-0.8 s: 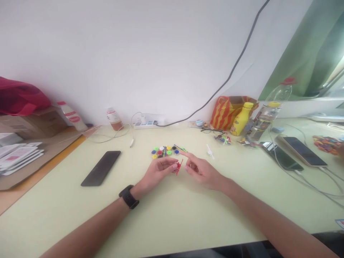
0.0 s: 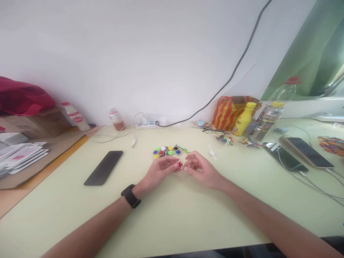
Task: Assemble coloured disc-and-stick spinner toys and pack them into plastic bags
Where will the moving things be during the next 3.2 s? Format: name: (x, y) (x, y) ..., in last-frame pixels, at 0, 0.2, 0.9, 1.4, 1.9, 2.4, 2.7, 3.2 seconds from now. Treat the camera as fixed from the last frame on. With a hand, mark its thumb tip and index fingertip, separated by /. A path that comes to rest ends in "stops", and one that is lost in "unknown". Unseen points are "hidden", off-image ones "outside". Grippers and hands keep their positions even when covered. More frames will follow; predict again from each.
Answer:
red disc-and-stick spinner: (180, 166) (181, 166) (181, 166) (181, 166) (183, 168) (196, 155) (205, 146) (204, 152)
left hand: (179, 166)/(180, 162) (180, 166)/(180, 163) (179, 167)/(180, 164) (180, 167)/(181, 165) (182, 171)/(181, 167) (185, 175)/(185, 169) (185, 176)/(185, 175) (184, 175)/(185, 176)
right hand: (185, 168)/(187, 163) (185, 171)/(183, 163) (185, 169)/(183, 158) (186, 172)/(183, 164) (183, 170)/(189, 176) (196, 156)/(199, 163) (206, 146)/(206, 150) (204, 152)/(207, 154)

